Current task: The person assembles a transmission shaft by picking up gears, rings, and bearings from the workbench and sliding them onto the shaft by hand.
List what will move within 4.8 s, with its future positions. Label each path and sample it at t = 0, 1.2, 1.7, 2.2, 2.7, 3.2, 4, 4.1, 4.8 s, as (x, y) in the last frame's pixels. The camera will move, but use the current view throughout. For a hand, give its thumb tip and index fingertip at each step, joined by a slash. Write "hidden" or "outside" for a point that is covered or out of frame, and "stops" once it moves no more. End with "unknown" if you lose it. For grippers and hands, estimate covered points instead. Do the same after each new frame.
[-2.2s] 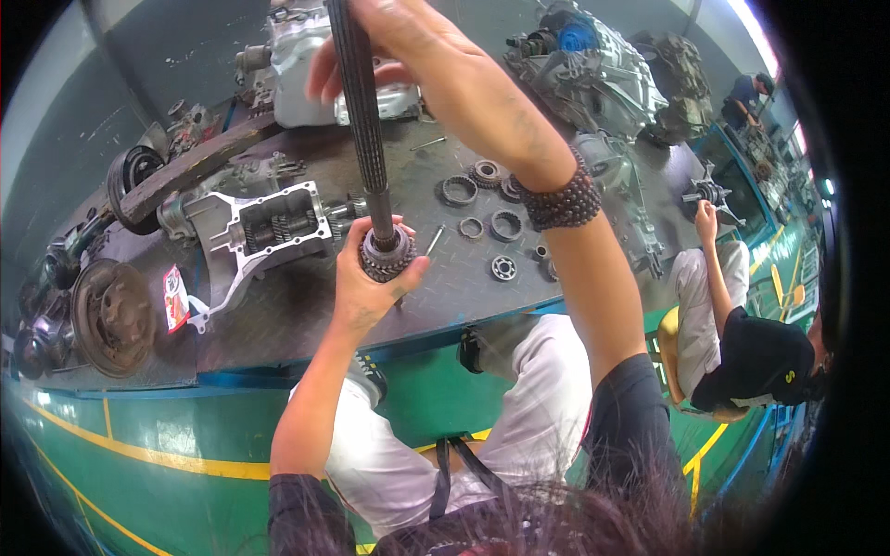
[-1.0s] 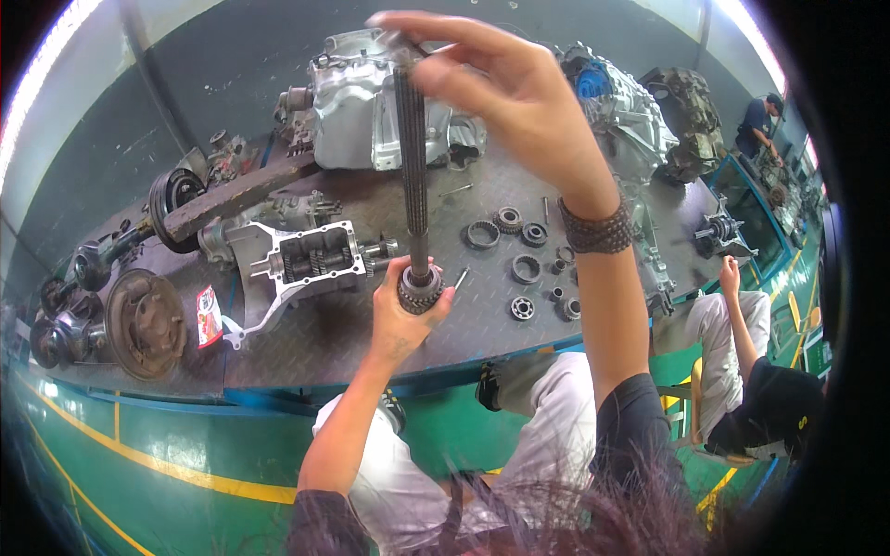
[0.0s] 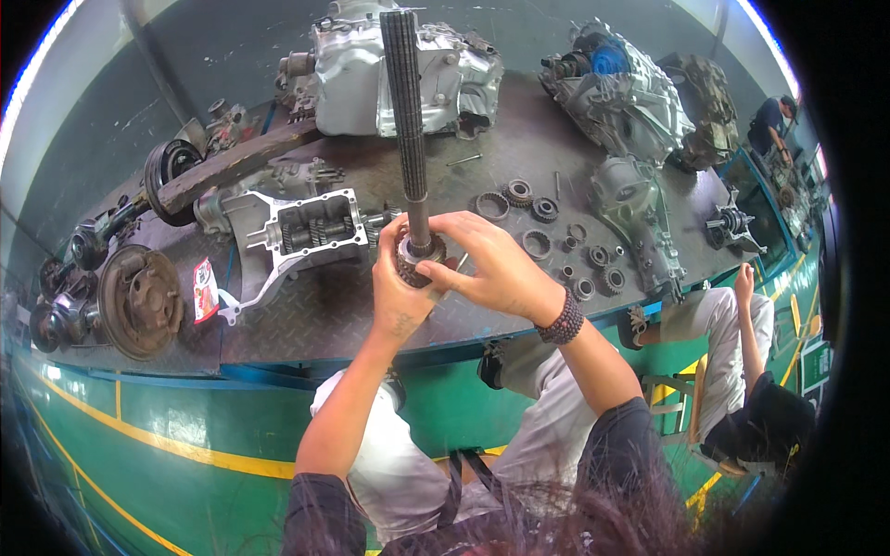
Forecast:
long splined transmission shaft with gears: (417, 215) (369, 214) hidden hidden hidden hidden (387, 201) (387, 202) (371, 210)
left hand: (458, 261)/(417, 214) (411, 251)/(404, 222) unknown
right hand: (427, 265)/(423, 220) (595, 286)/(617, 263) (583, 279)/(607, 266) (581, 275)/(605, 262) (578, 269)/(603, 258) (576, 269)/(604, 257) (584, 274)/(608, 257) (585, 275)/(609, 257) (587, 287)/(610, 260)

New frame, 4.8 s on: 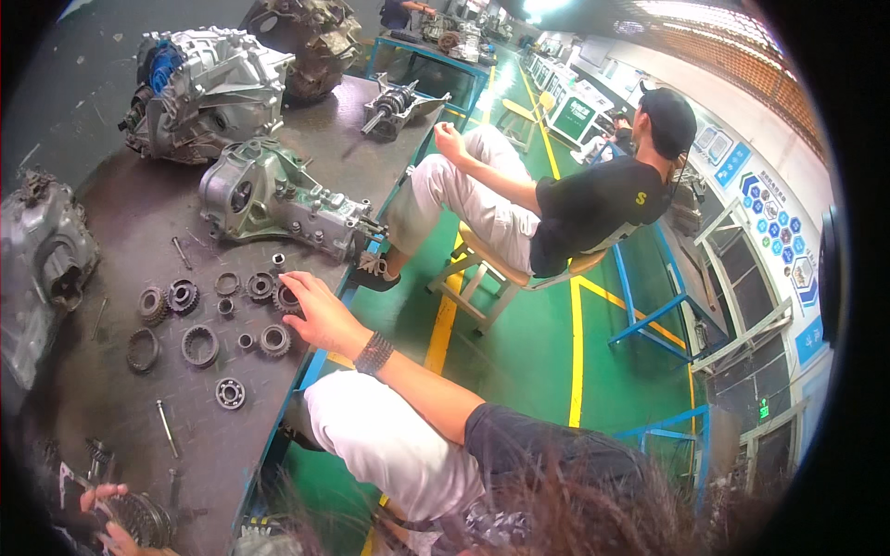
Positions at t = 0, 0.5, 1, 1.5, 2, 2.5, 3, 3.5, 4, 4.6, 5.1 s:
long splined transmission shaft with gears: (76, 521) (78, 507) (81, 492) (77, 483) (78, 481) (81, 456) (89, 453) (90, 449) (89, 443) (92, 444) (95, 426)
bronze-tinted helical gear: (152, 304) (152, 304) (152, 304) (157, 304) (151, 297) (67, 267) hidden hidden (105, 545) (106, 531) (110, 528)
left hand: (119, 548)/(96, 502) (117, 539)/(99, 499) (122, 505)/(102, 465) (117, 501)/(96, 470) (116, 499)/(100, 470) (121, 484)/(102, 462) (142, 477)/(108, 460) (147, 479)/(107, 456) (166, 488)/(81, 452) (176, 491)/(68, 459) (178, 495)/(95, 441)
right hand: (287, 317)/(282, 272) (290, 319)/(283, 273) (329, 250)/(337, 217) (173, 314)/(147, 275) (152, 307)/(140, 267) (62, 209)/(53, 261) unknown

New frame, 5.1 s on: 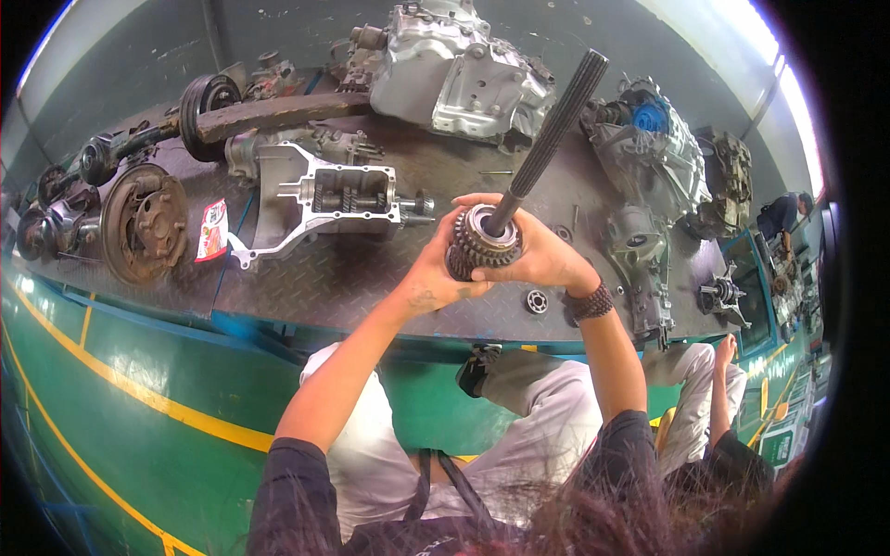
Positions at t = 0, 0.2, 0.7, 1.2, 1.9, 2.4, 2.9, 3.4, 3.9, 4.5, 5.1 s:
long splined transmission shaft with gears: (506, 206) (504, 201) (499, 187) (453, 203) (436, 220) (437, 220) (456, 224) (490, 234) (488, 227) (488, 214) (502, 221)
small steel spacer ring: hidden hidden hidden (449, 237) (440, 249) (442, 247) (453, 249) (476, 259) (475, 251) hidden hidden
bronze-tinted helical gear: (488, 231) (483, 226) (506, 185) (505, 243) (503, 275) stops
large dark splined hub gear: (563, 234) (563, 234) (563, 234) (563, 234) (563, 234) (555, 235) (586, 176) (608, 74) (578, 134) (483, 236) (488, 237)
left hand: (492, 283)/(476, 205) (489, 282)/(478, 213) (495, 269)/(479, 224) (469, 265)/(459, 227) (468, 279)/(460, 232) (470, 281)/(463, 236) (476, 281)/(470, 238) (492, 284)/(486, 247) (492, 281)/(483, 241) (493, 277)/(476, 226) (498, 280)/(477, 226)
right hand: (478, 279)/(462, 198) (476, 275)/(464, 191) (483, 232)/(472, 147) outside (488, 296)/(498, 253) (548, 238)/(562, 221) (612, 171)/(576, 150) (652, 74)/(573, 35) (561, 184)/(559, 44) (551, 140)/(507, 123) (485, 268)/(466, 211)

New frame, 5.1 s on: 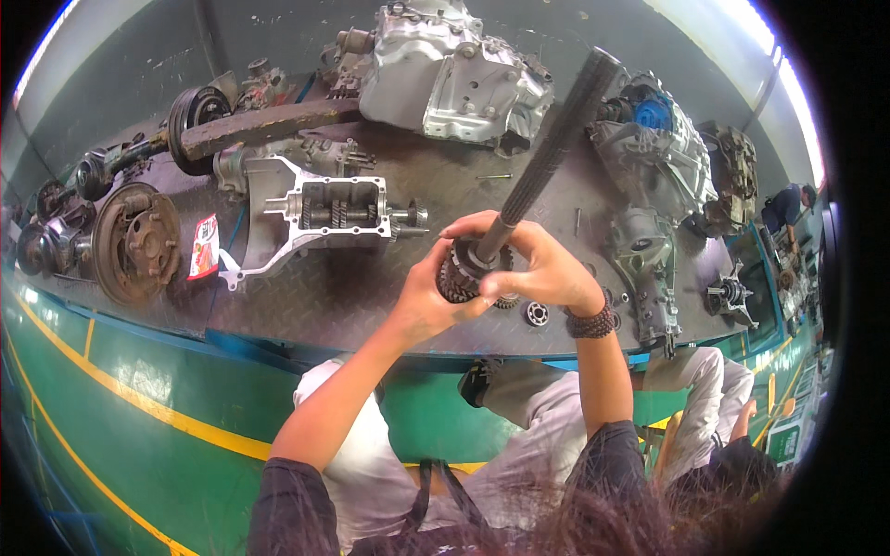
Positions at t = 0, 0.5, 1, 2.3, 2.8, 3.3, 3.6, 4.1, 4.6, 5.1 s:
long splined transmission shaft with gears: (496, 235) (494, 225) (544, 216) (537, 211) (538, 209) (527, 219) (486, 232) (417, 226) (404, 207) (421, 214)
small steel spacer ring: hidden hidden hidden hidden hidden (494, 254) (467, 263) (426, 258) (415, 244) (429, 247)
large dark splined hub gear: (477, 261) (473, 252) (488, 250) (453, 261) (449, 263) outside (591, 152) (546, 235) (550, 241) (550, 241)
small dark splined hub gear: (599, 296) (599, 296) (599, 296) (599, 296) (599, 296) (599, 296) (599, 296) (599, 296) (601, 297) (630, 257)
left hand: (493, 299)/(471, 240) (486, 299)/(467, 227) (510, 294)/(481, 236) (513, 284)/(482, 232) (513, 283)/(483, 220) (511, 283)/(481, 237) (491, 285)/(464, 241) (459, 285)/(435, 241) (446, 269)/(425, 230) (453, 270)/(433, 232)
right hand: (476, 291)/(455, 229) (460, 291)/(461, 202) (521, 274)/(484, 194) (488, 266)/(493, 185) (488, 260)/(486, 187) outside (632, 90)/(628, 73) (529, 238)/(550, 221) (603, 288)/(608, 277) (636, 254)/(622, 237)

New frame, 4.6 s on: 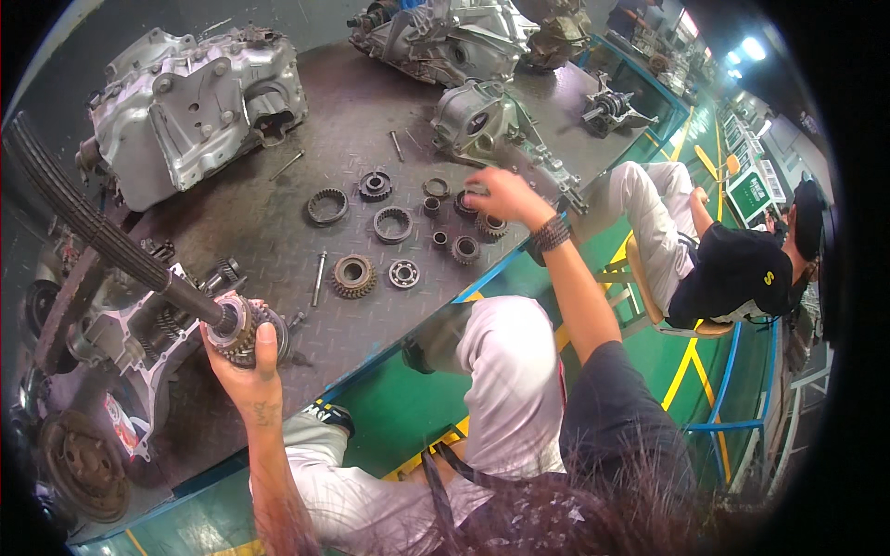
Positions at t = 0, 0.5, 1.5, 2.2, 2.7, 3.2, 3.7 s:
long splined transmission shaft with gears: (188, 296) (207, 288) (240, 253) (246, 264) (247, 269) (249, 275) (238, 286)
small steel spacer ring: (224, 320) (238, 311) (258, 292) (263, 298) (261, 297) (263, 301) (256, 312)
small dark splined hub gear: (467, 203) (459, 151) hidden hidden (75, 397) (101, 346) (128, 334)
left hand: (265, 321)/(227, 294) (273, 315)/(235, 291) (293, 292)/(251, 275) (296, 300)/(256, 279) (295, 303)/(254, 283) (297, 307)/(259, 290) (294, 314)/(252, 293)
right hand: (465, 190)/(465, 174) (469, 140)/(444, 132) unknown

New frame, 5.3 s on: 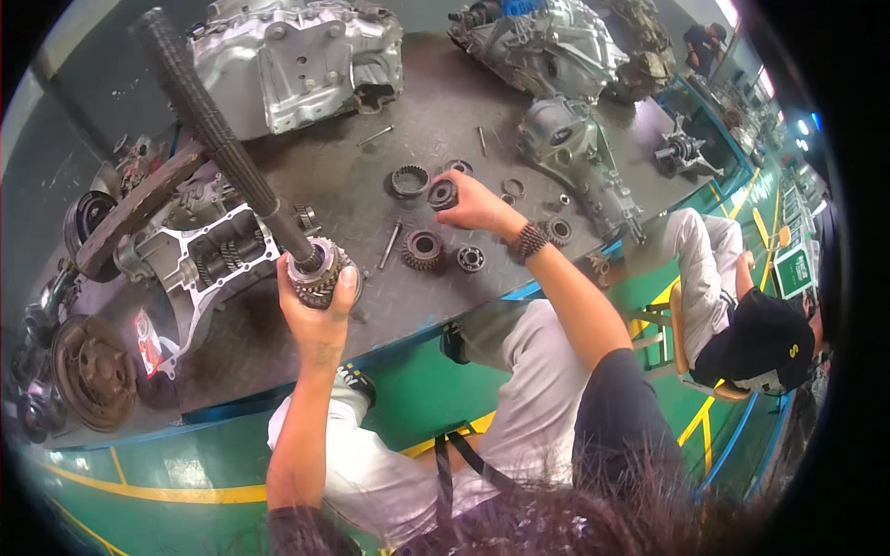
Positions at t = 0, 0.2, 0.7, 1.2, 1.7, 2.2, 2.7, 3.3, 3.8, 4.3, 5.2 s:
long splined transmission shaft with gears: (285, 228) (280, 241) (258, 247) (296, 252) (328, 236) (314, 233) (297, 225) (297, 229) (279, 223) (282, 241) (247, 256)
small steel spacer ring: (310, 260) (308, 266) (291, 271) (322, 273) (340, 264) (328, 260) (317, 256) (316, 259) (305, 256) (306, 266) (284, 276)
small dark splined hub gear: (442, 195) (428, 205) stops
left hand: (350, 266)/(316, 245) (349, 276)/(314, 249) (333, 277)/(295, 247) (363, 284)/(319, 247) (378, 278)/(338, 246) (368, 274)/(329, 245) (355, 268)/(322, 236) (338, 281)/(312, 227) (293, 275)/(304, 230) (353, 286)/(317, 238) (329, 293)/(299, 242)
right hand: (432, 210)/(433, 178) (421, 213)/(418, 192) (493, 164)/(487, 156) (506, 205)/(500, 192) (503, 195)/(511, 191) (503, 211)/(504, 193) (503, 204)/(503, 185) (499, 203)/(500, 188) (502, 191)/(505, 181) (507, 154)/(508, 146) (636, 166)/(634, 150)

